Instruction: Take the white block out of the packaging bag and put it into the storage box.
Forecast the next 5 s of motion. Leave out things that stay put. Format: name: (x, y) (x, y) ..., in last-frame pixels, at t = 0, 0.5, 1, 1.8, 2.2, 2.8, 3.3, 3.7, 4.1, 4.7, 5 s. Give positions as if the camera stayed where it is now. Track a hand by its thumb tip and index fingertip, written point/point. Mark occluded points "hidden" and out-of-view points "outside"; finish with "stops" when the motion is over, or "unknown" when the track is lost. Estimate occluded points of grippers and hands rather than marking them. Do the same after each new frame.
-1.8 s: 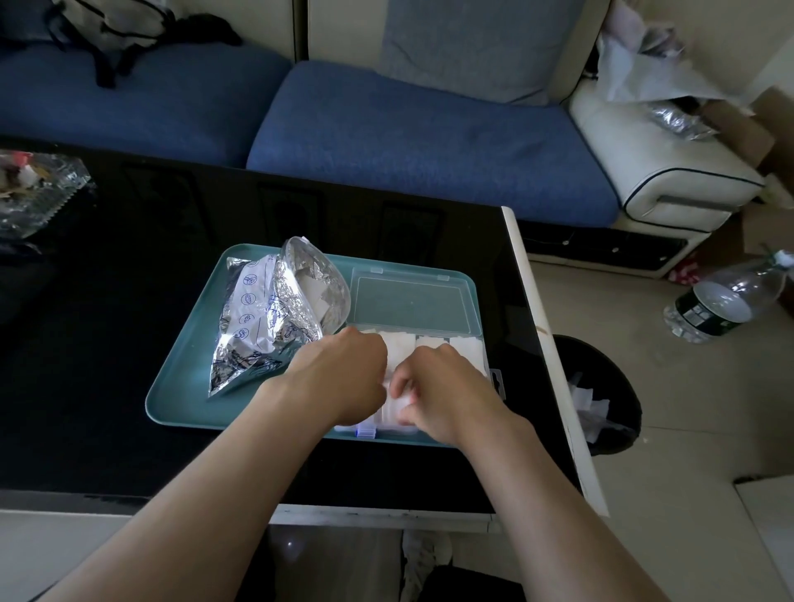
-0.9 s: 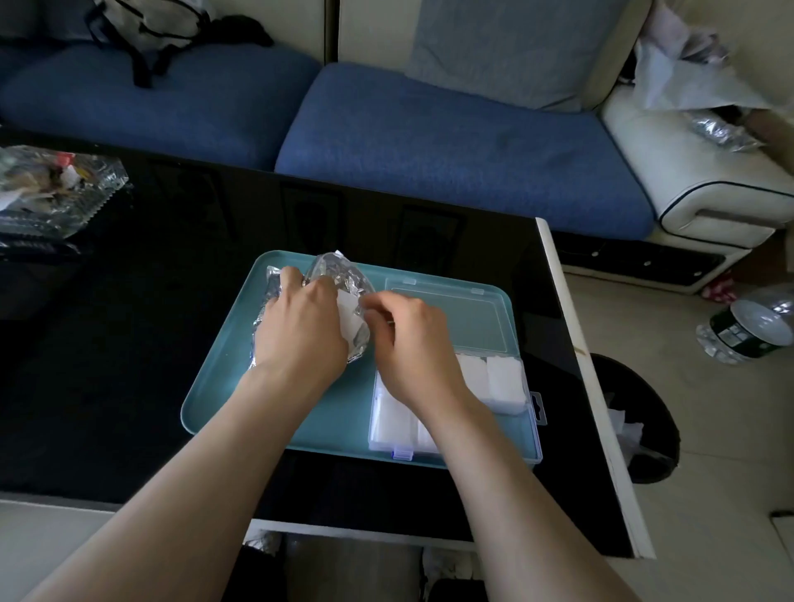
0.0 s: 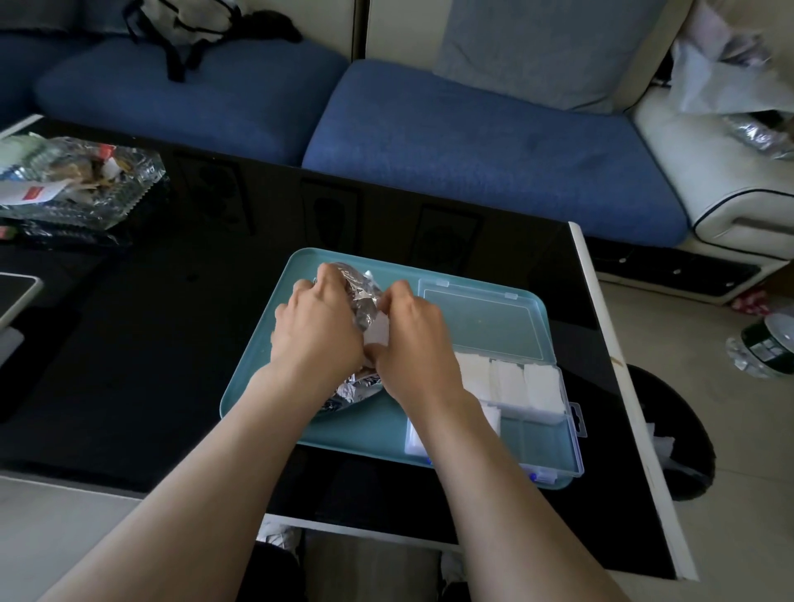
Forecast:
silver foil packaging bag: (347, 329) (347, 331) (347, 333) (334, 343) stops
stack of white pads: (376, 329) (368, 349) (391, 309) (467, 286) (512, 313) (507, 320) (504, 322) (505, 328) (508, 333) (470, 398) (441, 424)
left hand: (342, 321)/(336, 287) (333, 319)/(338, 285) (336, 306)/(344, 278) (449, 264)/(446, 276) (462, 287)/(482, 293) (486, 286)/(512, 304) (479, 302)/(500, 307) (488, 298)/(506, 313) (495, 335)/(518, 338) (442, 325)/(463, 311) (436, 352)/(441, 355)
right hand: (370, 351)/(384, 313) (387, 366)/(359, 363) (405, 302)/(402, 290) (485, 287)/(486, 278) (543, 298)/(549, 293) (516, 302)/(526, 279) (512, 308)/(526, 294) (521, 311)/(518, 293) (509, 326)/(506, 291) (477, 374)/(467, 361) (439, 390)/(443, 380)

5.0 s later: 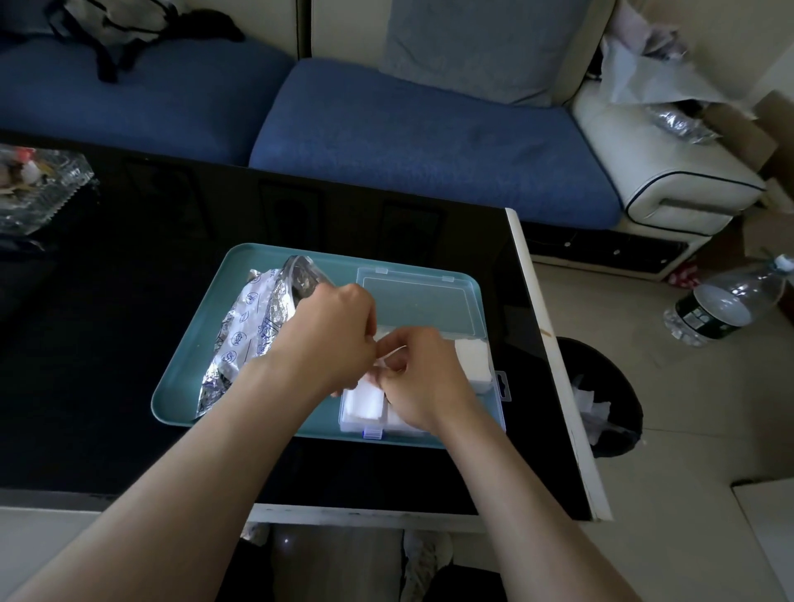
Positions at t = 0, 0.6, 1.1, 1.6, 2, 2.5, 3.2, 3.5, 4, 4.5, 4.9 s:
silver foil packaging bag: (257, 325) (257, 325) (257, 325) (288, 326) (285, 329) (258, 336) (253, 330) stops
stack of white pads: hidden hidden hidden hidden (309, 326) (288, 329) (316, 304) (349, 282) (400, 280) (407, 276) (413, 282)
left hand: (360, 330)/(365, 333) (341, 335)/(367, 324) (330, 295)/(354, 273) (298, 302)/(277, 287) (272, 322)/(259, 299) (247, 305)/(249, 304) (261, 292)/(231, 269) (296, 254)/(295, 232) (385, 267)/(424, 280) (393, 267)/(421, 277) (400, 277)/(425, 280)
right hand: (368, 367)/(372, 358) (369, 373)/(375, 378) (378, 373)/(378, 388) (365, 349)/(352, 349) (313, 345)/(308, 333) (287, 333)/(313, 341) (329, 284)/(325, 269) (363, 257)/(380, 241) (424, 258)/(422, 252) (425, 274)/(439, 250) (419, 280)/(433, 259)

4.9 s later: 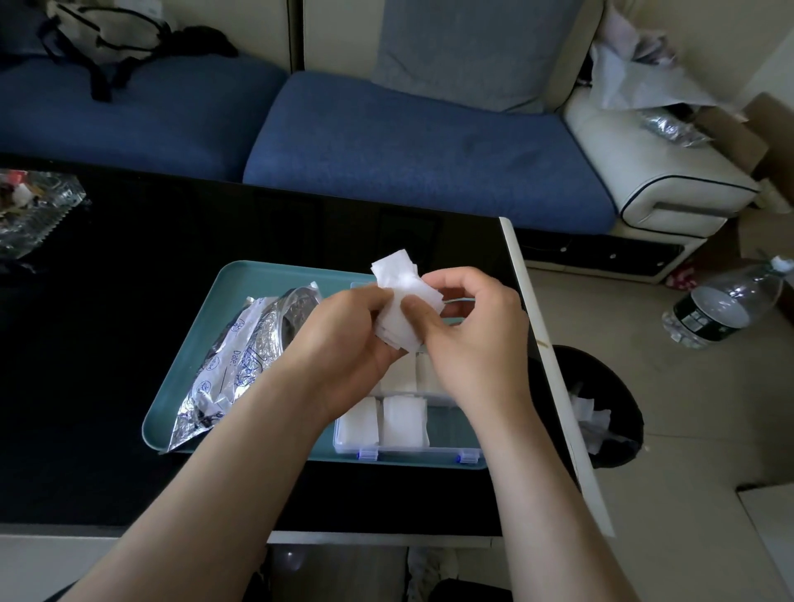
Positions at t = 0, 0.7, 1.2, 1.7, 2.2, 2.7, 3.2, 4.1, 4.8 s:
stack of white pads: (404, 300) (399, 299) (398, 290) (403, 282) (403, 281) (410, 324) (412, 324) (396, 306) (395, 313)
left hand: (392, 296)/(418, 297) (380, 284)/(402, 285) (370, 286)/(393, 280) (385, 276)/(412, 282) (374, 274)/(391, 277) (397, 294)/(431, 306) (402, 328)/(420, 337) (384, 307)/(407, 310) (390, 314)/(422, 313)
right hand: (410, 299)/(424, 277) (403, 305)/(412, 277) (421, 290)/(431, 275) (412, 290)/(429, 283) (437, 281)/(437, 268) (411, 288)/(407, 277) (383, 358)/(392, 285) (420, 309)/(400, 283) (391, 359)/(399, 289)

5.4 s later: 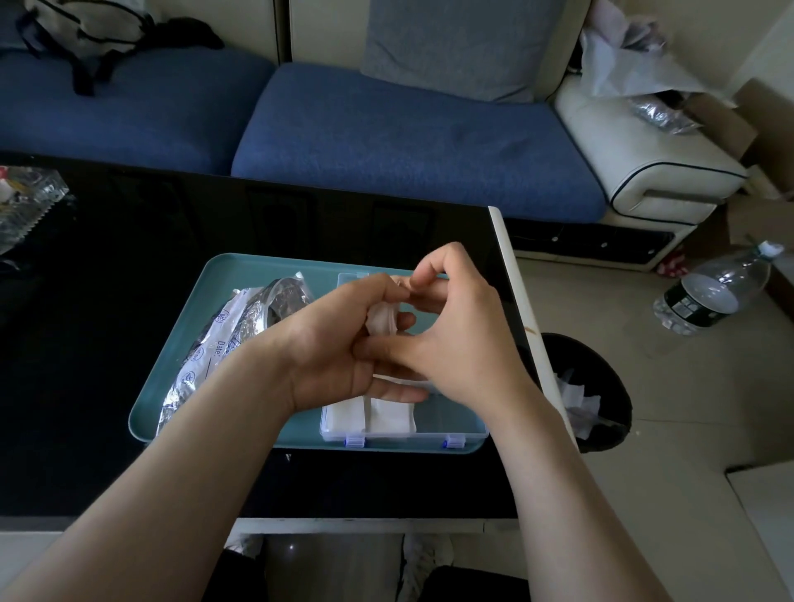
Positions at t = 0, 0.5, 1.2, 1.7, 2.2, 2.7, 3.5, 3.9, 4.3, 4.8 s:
silver foil packaging bag: (233, 338) (233, 338) (233, 338) (233, 338) (233, 338) (253, 352) (239, 362) (246, 356) (259, 356) (268, 362)
stack of white pads: (382, 319) (369, 301) (442, 394) (429, 411) stops
stack of white pads: hidden hidden hidden hidden hidden hidden (262, 331) (268, 329) (287, 320) (300, 328)
left hand: (413, 299)/(437, 319) (388, 282)/(390, 348) (390, 411)/(405, 400) (382, 436)/(390, 400) (382, 415)/(390, 392) (288, 304)/(249, 274) (222, 294)/(219, 315) (216, 284)/(218, 308) (247, 301)/(253, 310) (233, 333)/(244, 333)
right hand: (362, 351)/(412, 289) (362, 315)/(365, 299) (453, 388)/(451, 377) (453, 410)/(454, 412) (438, 405)/(431, 402) (369, 342)/(353, 331) (258, 342)/(260, 317) (254, 338)/(260, 324) (297, 335)/(309, 331) (273, 328)/(291, 320)

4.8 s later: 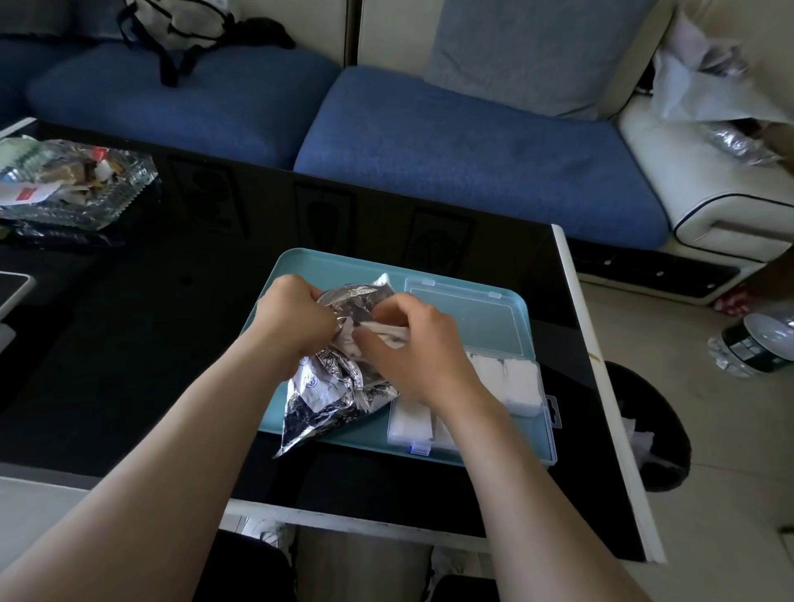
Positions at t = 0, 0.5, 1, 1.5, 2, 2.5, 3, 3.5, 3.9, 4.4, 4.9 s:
silver foil packaging bag: (337, 360) (334, 352) (329, 327) (328, 337) (339, 323) (302, 327) stops
stack of white pads: (382, 331) (353, 328) (354, 306) (369, 282) (411, 253) (434, 265) (458, 301) (486, 288) (489, 298) (497, 297) (502, 291)
left hand: (314, 328)/(322, 330) (326, 302)/(334, 303) (332, 284)/(310, 262) (360, 286)/(339, 265) (364, 317)/(367, 299) (417, 234)/(424, 283) (431, 265)/(456, 275) (452, 272)/(482, 284) (471, 289)/(493, 300) (461, 281)/(479, 287) (462, 280)/(478, 289)
right hand: (358, 328)/(372, 322) (352, 325)/(353, 335) (370, 308)/(363, 311) (385, 285)/(380, 279) (413, 267)/(413, 263) (444, 277)/(437, 274) (484, 309)/(477, 300) (502, 293)/(503, 283) (496, 299)/(501, 287) (509, 296)/(512, 291) (514, 290)/(520, 277)

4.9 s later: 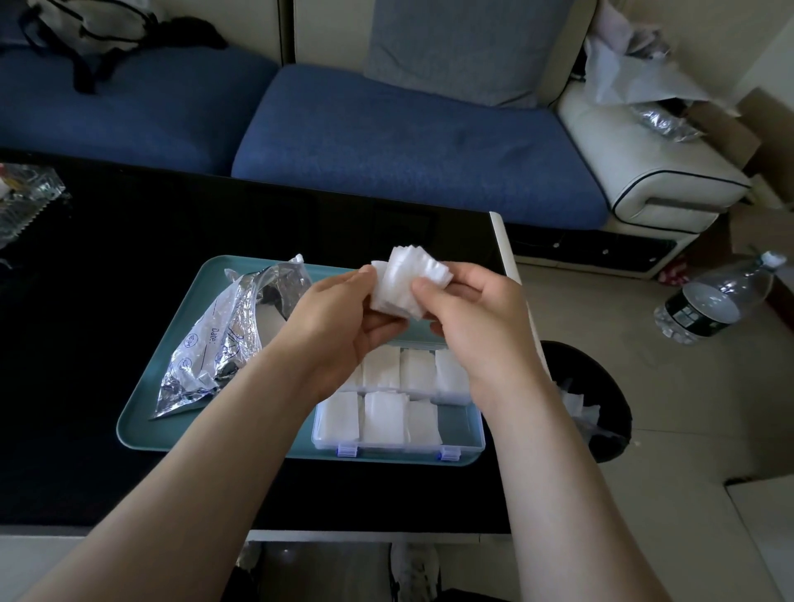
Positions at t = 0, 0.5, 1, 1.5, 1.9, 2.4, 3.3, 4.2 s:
silver foil packaging bag: (232, 338) (232, 338) (232, 338) (232, 338) (232, 338) (232, 338) (258, 348) (252, 348)
stack of white pads: (408, 282) (417, 305) (446, 397) (424, 422) (419, 426) (411, 430) stops
left hand: (372, 275)/(393, 282) (399, 308)/(422, 303) (410, 437)/(414, 406) (400, 453)/(400, 405) (389, 434)/(401, 400) (303, 321)/(314, 305) (308, 380)/(287, 358) (267, 368)/(275, 340)
right hand: (421, 280)/(426, 267) (413, 301)/(415, 273) (463, 386)/(440, 371) (429, 413)/(440, 387) (425, 394)/(428, 388) (385, 358)/(390, 372) (349, 340)/(337, 340) (307, 383)/(296, 366)

